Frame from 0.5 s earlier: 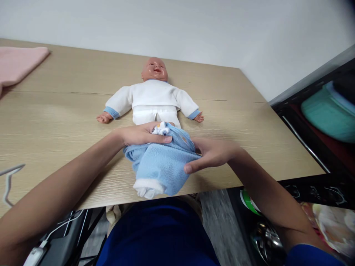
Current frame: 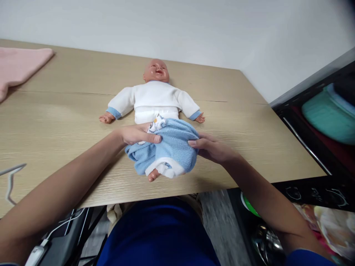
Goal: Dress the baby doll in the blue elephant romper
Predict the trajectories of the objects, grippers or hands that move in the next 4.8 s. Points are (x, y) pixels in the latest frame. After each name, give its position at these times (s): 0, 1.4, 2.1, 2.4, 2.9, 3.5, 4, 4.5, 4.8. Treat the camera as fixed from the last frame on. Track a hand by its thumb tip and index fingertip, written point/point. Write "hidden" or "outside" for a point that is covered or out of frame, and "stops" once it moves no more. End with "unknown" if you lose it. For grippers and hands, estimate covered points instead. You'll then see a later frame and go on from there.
left hand: (163, 143)/(176, 137) (169, 149)/(167, 148) (177, 164)/(183, 148) (174, 165)/(192, 144) (176, 162)/(188, 143) (174, 156)/(177, 151) (182, 152)/(179, 139) (146, 158)/(145, 152) (139, 132)/(140, 133)
right hand: (185, 144)/(181, 146) (184, 148)/(178, 139) (193, 165)/(192, 157) (188, 166)/(187, 154) (187, 163)/(195, 145) (191, 157)/(188, 147) (195, 134)/(191, 133) (188, 123)/(188, 127) (182, 113)/(184, 118)

